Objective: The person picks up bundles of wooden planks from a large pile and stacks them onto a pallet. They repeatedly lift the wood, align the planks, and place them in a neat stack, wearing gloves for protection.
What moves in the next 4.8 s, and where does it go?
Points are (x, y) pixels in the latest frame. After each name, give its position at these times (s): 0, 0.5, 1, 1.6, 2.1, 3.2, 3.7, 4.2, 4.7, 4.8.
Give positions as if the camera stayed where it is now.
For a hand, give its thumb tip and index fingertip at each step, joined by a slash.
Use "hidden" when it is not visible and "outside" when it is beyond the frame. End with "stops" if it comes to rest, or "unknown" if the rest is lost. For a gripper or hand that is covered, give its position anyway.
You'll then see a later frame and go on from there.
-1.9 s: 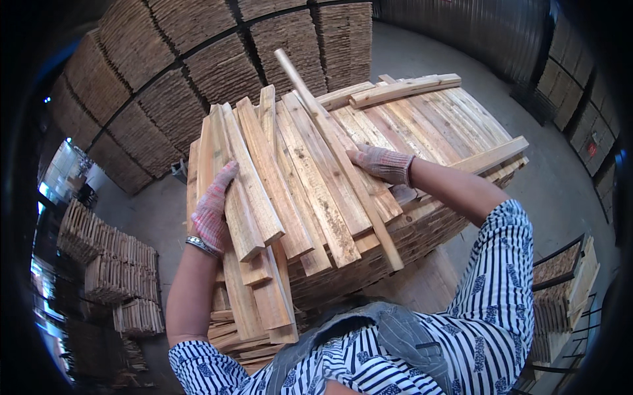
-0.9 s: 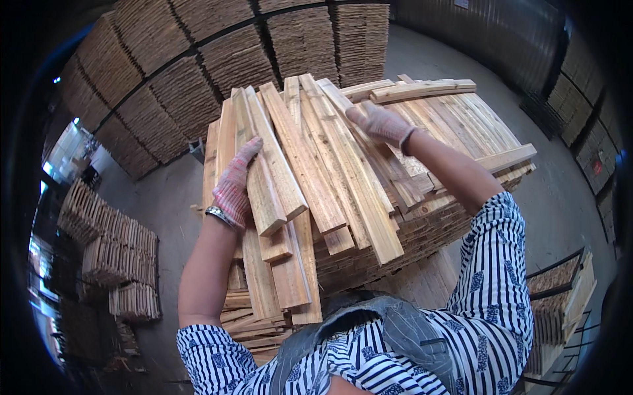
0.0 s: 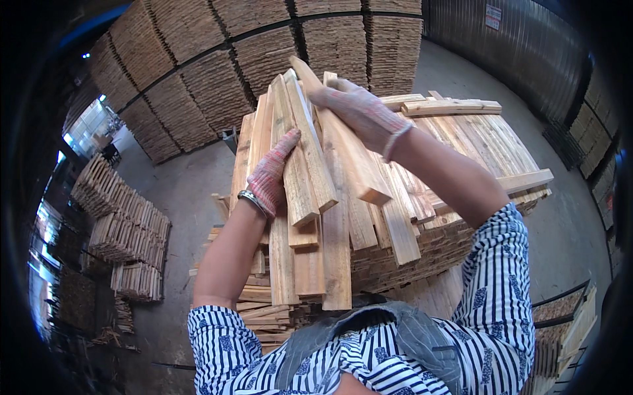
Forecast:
bundle of wooden planks: (302, 158) (282, 130) (307, 42) (330, 44) (300, 99) (319, 140) (358, 149) (295, 164) (318, 171) (315, 175)
left hand: (297, 130)/(309, 136) (267, 85)/(278, 79) (278, 66)/(289, 44) (302, 35)/(299, 22) (273, 64)/(281, 63) (289, 105)/(301, 103) (330, 98)/(346, 103) (312, 119)/(309, 130) (351, 155)/(314, 125) (344, 155)/(309, 125)
right hand: (316, 98)/(320, 96) (279, 71)/(269, 84) (313, 96)/(346, 22) (324, 66)/(333, 41) (391, 67)/(396, 60) (335, 122)/(351, 113) (363, 125)/(358, 142) (429, 123)/(440, 119) (416, 136)/(428, 123) (412, 129)/(422, 119)

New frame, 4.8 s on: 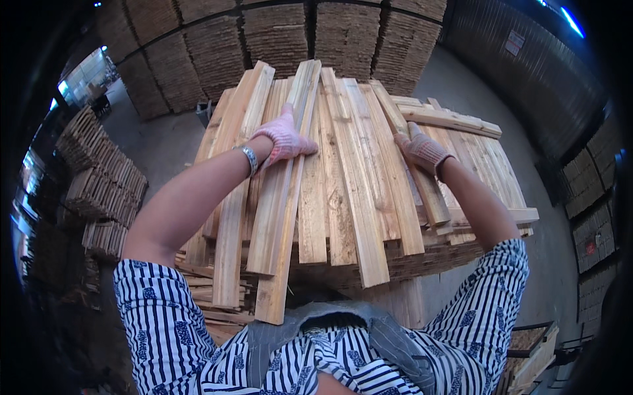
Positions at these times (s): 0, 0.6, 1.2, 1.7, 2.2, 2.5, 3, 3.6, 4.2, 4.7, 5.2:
bundle of wooden planks: (281, 166) (279, 143) (277, 173) (250, 174) hidden hidden hidden hidden hidden hidden hidden
bundle of wooden planks: hidden hidden hidden hidden hidden hidden outside outside (199, 376) (208, 374) (203, 367)
left hand: (315, 149)/(286, 110) (305, 110)/(281, 92) (297, 137)/(276, 106) (166, 176)/(158, 154) (246, 355)/(247, 352) (261, 376)/(265, 375) outside outside (223, 368)/(226, 364) (205, 376)/(214, 388) (202, 371)/(210, 374)
right hand: (398, 134)/(412, 125) (389, 139)/(407, 128) (360, 141)/(361, 119) (370, 129)/(366, 110) (127, 216)/(108, 217) (140, 326)/(136, 320) (251, 356)/(252, 351) (260, 323)/(260, 320) (194, 368)/(194, 354) (189, 355)/(182, 343) (187, 353)/(189, 348)

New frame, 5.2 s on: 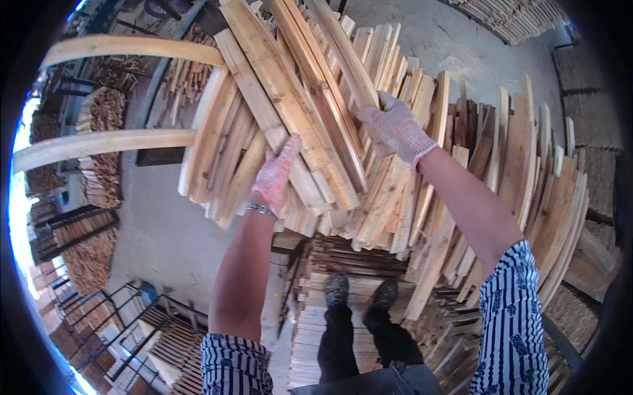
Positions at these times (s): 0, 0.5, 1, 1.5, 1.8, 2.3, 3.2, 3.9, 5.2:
bundle of wooden planks: (292, 109) (290, 116) (340, 218) (353, 243) (366, 280) (432, 380) (437, 346) (419, 319) hidden
left hand: (297, 141)/(281, 142) (293, 143)/(290, 139) (324, 257)/(330, 242) (348, 284)/(335, 260) (367, 328)/(333, 292) outside/(376, 357) (437, 340)/(441, 319) (424, 306)/(424, 289) unknown
right hand: (359, 109)/(365, 111) (317, 109)/(349, 95) (395, 264)/(370, 249) (402, 289)/(395, 240) (417, 328)/(406, 278) outside/(452, 355) (458, 325)/(430, 315) (440, 301)/(431, 281) unknown

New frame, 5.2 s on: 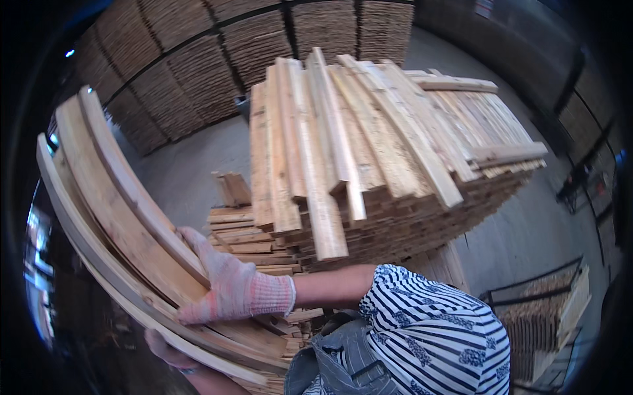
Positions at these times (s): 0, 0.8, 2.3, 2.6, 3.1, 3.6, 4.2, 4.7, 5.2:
bundle of wooden planks: (143, 247) (330, 101) (310, 122) (310, 122) (318, 117) (321, 120) (327, 115) (325, 122) (331, 119)
long pale wooden plank: hidden (446, 130) (420, 127) (416, 127) (419, 125) (423, 131) stops
small bunch of wooden planks: hidden (470, 97) (492, 117) (494, 113) (473, 121) (481, 127) (502, 110) (477, 108) (486, 119)
left hand: (164, 334)/(149, 306) (287, 63)/(314, 48) (272, 85)/(305, 82) (271, 85)/(301, 83) (279, 81)/(308, 79) (289, 82)/(309, 77) (298, 77)/(318, 77) (291, 79)/(312, 78) (304, 65)/(315, 60)
right hand: (184, 318)/(188, 230) (447, 62)/(430, 78) (477, 102)/(480, 94) (477, 104)/(475, 95) (455, 108)/(454, 92) (463, 116)/(459, 101) (496, 110)/(490, 89) (471, 109)/(466, 95) (449, 101)/(450, 76)

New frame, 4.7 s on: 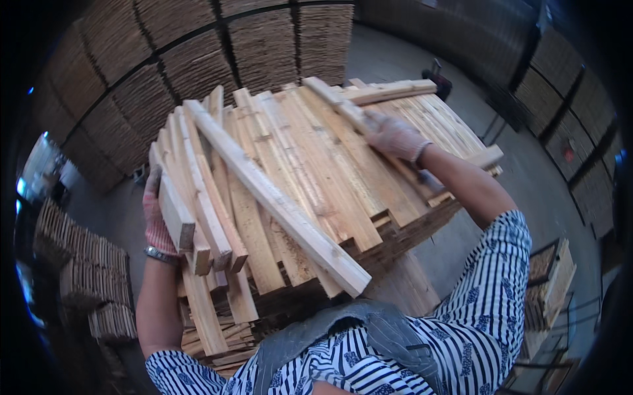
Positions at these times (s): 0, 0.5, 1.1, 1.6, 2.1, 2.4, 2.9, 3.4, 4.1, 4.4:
bundle of wooden planks: (196, 197) (191, 201) (195, 201) (195, 194) (195, 193) (193, 192) (183, 102) (253, 21) (277, 154) (268, 164)
long pale wooden plank: (272, 202) (272, 202) (306, 167) (338, 192) stops
small bunch of wooden planks: (374, 133) (378, 150) (378, 150) hidden hidden hidden hidden hidden hidden hidden
yellowish wooden plank: hidden (243, 215) (243, 215) (235, 201) (186, 177) (184, 169) hidden hidden hidden hidden
left hand: (156, 170)/(181, 154) (157, 159)/(176, 139) (156, 161)/(183, 140) (160, 157)/(187, 146) (171, 156)/(195, 147) (166, 157)/(190, 145) (168, 56)/(179, 28) (275, 61)/(257, 17) (265, 110)/(275, 119) (256, 124)/(273, 135)
right hand: (370, 133)/(369, 114) (319, 144)/(329, 107) (281, 147)/(287, 124) (238, 162)/(248, 162) (220, 115)/(220, 95) (193, 146)/(199, 133) (173, 22)/outside (256, 29)/outside (421, 125)/(429, 103) (413, 119)/(418, 114)

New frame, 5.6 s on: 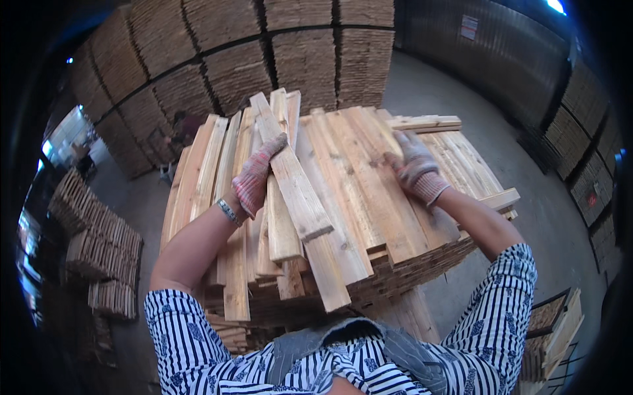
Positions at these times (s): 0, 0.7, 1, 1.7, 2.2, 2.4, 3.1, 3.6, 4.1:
bundle of wooden planks: (289, 178) (392, 174) (394, 170) (423, 161) (423, 167) (397, 173) hidden hidden hidden
left hand: (284, 134)/(299, 147) (314, 173)/(299, 147) (307, 173)/(295, 152) (301, 177)/(293, 158) (309, 173)/(300, 153) (241, 153)/(247, 140) (222, 382)/(228, 375) outside/(285, 393) (279, 355)/(280, 352)
right hand: (383, 153)/(394, 136) (407, 189)/(414, 163) (384, 171)/(396, 150) (412, 151)/(415, 136) (414, 155)/(422, 138) (373, 146)/(366, 116) (137, 328)/(126, 315) (228, 342)/(235, 337) (246, 286)/(257, 288)

